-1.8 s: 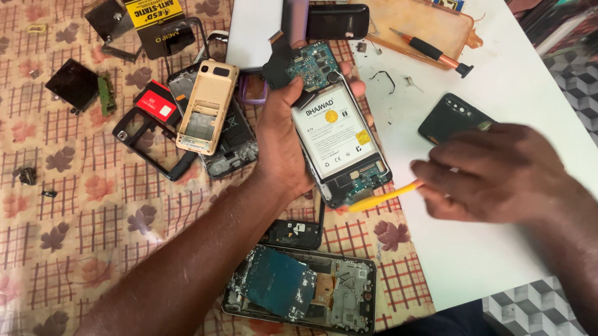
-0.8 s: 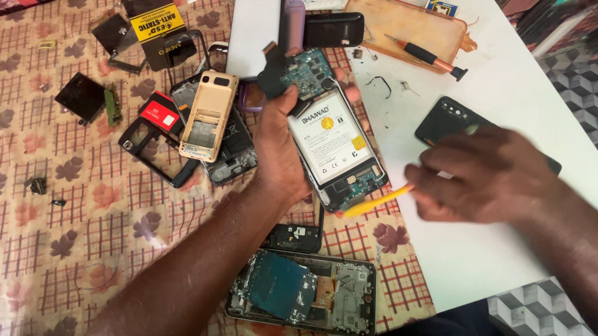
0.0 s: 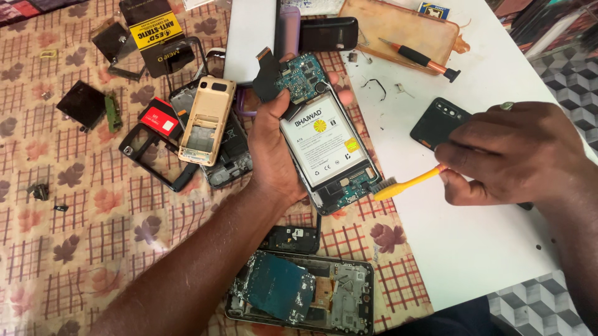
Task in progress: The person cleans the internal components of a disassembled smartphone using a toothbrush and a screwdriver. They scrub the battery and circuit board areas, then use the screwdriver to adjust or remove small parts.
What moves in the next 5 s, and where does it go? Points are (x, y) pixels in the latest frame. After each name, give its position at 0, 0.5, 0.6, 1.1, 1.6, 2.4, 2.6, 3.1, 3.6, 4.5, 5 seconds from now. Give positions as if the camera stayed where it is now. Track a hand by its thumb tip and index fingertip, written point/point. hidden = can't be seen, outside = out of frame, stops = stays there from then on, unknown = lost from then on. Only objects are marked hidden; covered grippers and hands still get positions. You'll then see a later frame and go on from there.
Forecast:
disassembled smartphone with white battery: (324, 134) (326, 136) (328, 137) (330, 138) (328, 140) (334, 142) stops
yellow toothbrush: (420, 178) (423, 175) (432, 167) (416, 166) (394, 183) (406, 202) (412, 198) (378, 225) (399, 208) (415, 206) (408, 204)
left hand: (281, 91)/(320, 78) (285, 96)/(327, 76) (289, 94)/(332, 77) (288, 99)/(312, 74) (293, 95)/(306, 60) (301, 98)/(314, 64) (306, 100)/(320, 64) (307, 102)/(322, 64) (302, 98)/(321, 62) (303, 99)/(330, 74) (305, 101)/(330, 76)
right hand: (445, 160)/(450, 154) (442, 159)/(441, 150) (454, 154)/(452, 143) (435, 155)/(443, 150) (420, 170)/(419, 166) (440, 223)/(436, 204) (440, 220)/(439, 202) (404, 240)/(397, 232) (438, 231)/(431, 220) (437, 230)/(438, 209) (430, 226)/(434, 212)

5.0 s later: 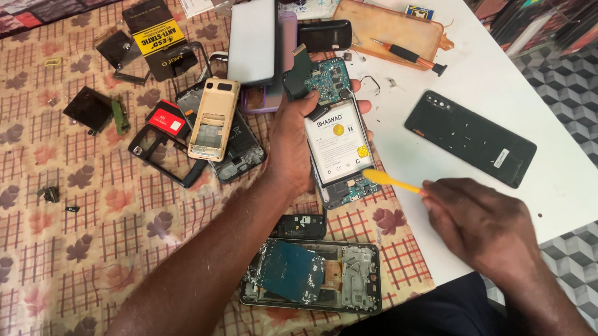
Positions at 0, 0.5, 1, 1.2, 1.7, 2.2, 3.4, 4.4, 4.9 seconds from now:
yellow toothbrush: (408, 188) (432, 177) (362, 203) (362, 197) (367, 215) (373, 189) (366, 202) (376, 193) (376, 187)
left hand: (311, 91)/(332, 68) (315, 95)/(329, 63) (318, 95)/(335, 67) (317, 94)/(329, 64) (318, 94)/(340, 73) (318, 92)/(334, 67) (322, 99)/(334, 68) stops
right hand: (429, 207)/(433, 193) (417, 193)/(422, 171) (375, 200)/(366, 182) (378, 197)/(367, 174) (378, 198)/(362, 182) (380, 188)/(376, 168) (369, 198)/(369, 179) (380, 190)/(374, 175) (387, 196)/(377, 171)

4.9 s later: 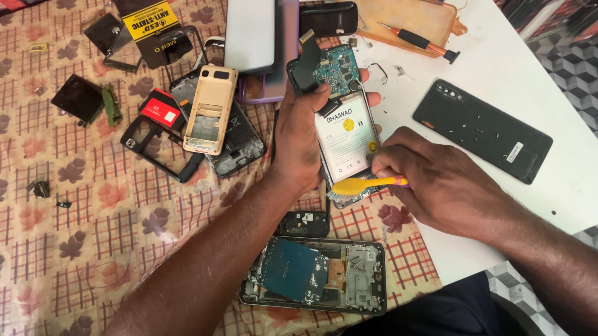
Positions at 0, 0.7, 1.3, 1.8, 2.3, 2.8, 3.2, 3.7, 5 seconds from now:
yellow toothbrush: (379, 182) (395, 199) (393, 240) (397, 239) (393, 239) (391, 239) (378, 239) (442, 204) (434, 197)
left hand: (321, 88)/(329, 50) (320, 88)/(332, 55) (318, 88)/(328, 50) (321, 88)/(345, 60) (323, 90)/(347, 62) (324, 89)/(348, 63) (326, 92)/(351, 64) (317, 87)/(341, 67) (316, 84)/(346, 62)
right hand: (391, 192)/(380, 166) (399, 199)/(371, 180) (389, 222)/(376, 190) (387, 218)/(378, 188) (387, 222)/(374, 187) (401, 210)/(375, 186) (396, 198)/(368, 187) (394, 182)/(405, 157) (431, 214)/(428, 163)

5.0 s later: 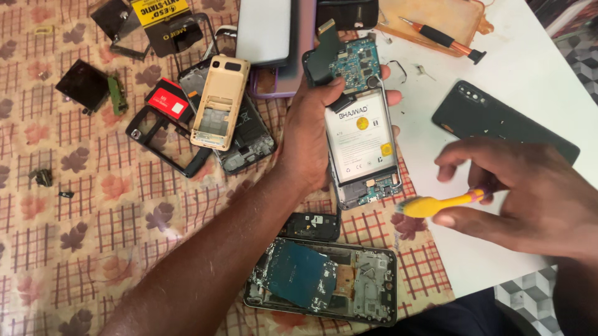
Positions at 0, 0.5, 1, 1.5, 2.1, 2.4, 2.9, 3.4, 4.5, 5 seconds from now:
yellow toothbrush: (450, 202) (459, 194) (408, 193) (407, 190) (380, 186) (411, 179) (423, 175) (380, 187) (413, 193) (384, 202)
left hand: (336, 79)/(367, 57) (343, 80)/(372, 57) (342, 76)/(374, 59) (344, 78)/(374, 58) (342, 79)/(373, 59) (344, 79)/(374, 60) (341, 81)/(375, 66) (344, 78)/(376, 61) (343, 78)/(377, 57) (346, 83)/(381, 64)
right hand: (447, 219)/(445, 166) (484, 217)/(460, 187) (457, 217)/(436, 188) (449, 203)/(432, 191) (429, 199)/(410, 187) (458, 196)/(433, 173) (473, 189)/(445, 173) (429, 203)/(406, 187) (450, 216)/(442, 197) (415, 229)/(405, 195)

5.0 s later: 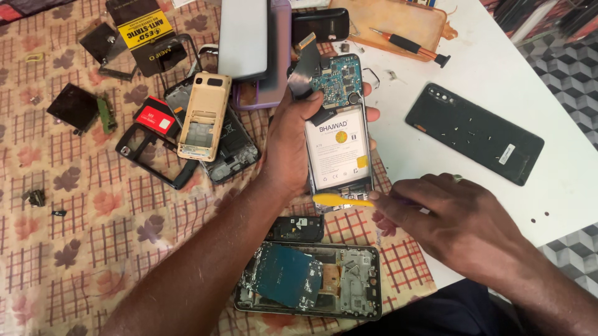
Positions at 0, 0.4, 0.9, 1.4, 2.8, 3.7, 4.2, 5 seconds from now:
yellow toothbrush: (360, 203) (402, 190) (380, 206) (380, 203) (409, 206) (408, 213) (407, 213) (377, 213)
left hand: (314, 93)/(347, 74) (306, 89)/(340, 71) (305, 89)/(338, 71) (305, 89)/(341, 73) (303, 89)/(341, 72) stops
right hand: (391, 227)/(379, 195) (439, 212)/(432, 190) (417, 225)/(405, 207) (418, 213)/(407, 203) (439, 235)/(430, 205) (450, 237)/(437, 213) (451, 233)/(434, 209) (412, 227)/(405, 213)

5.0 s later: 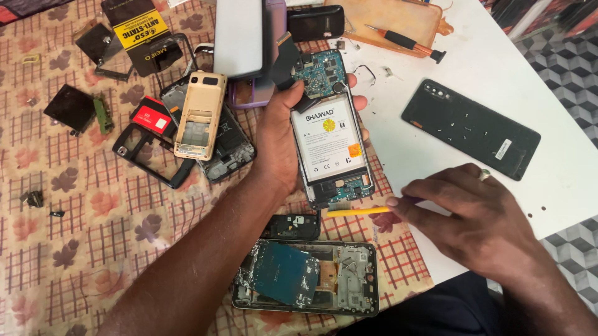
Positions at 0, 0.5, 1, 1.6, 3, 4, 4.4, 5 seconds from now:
yellow toothbrush: (374, 210) (408, 205) (367, 213) (373, 206) (389, 210) (394, 212) (396, 212) (391, 215)
right hand: (409, 223)/(401, 210) (446, 223)/(436, 205) (394, 226)/(396, 213) (409, 215)/(404, 206) (420, 224)/(416, 214) (425, 223)/(421, 210) (430, 225)/(422, 211) (422, 228)/(417, 216)

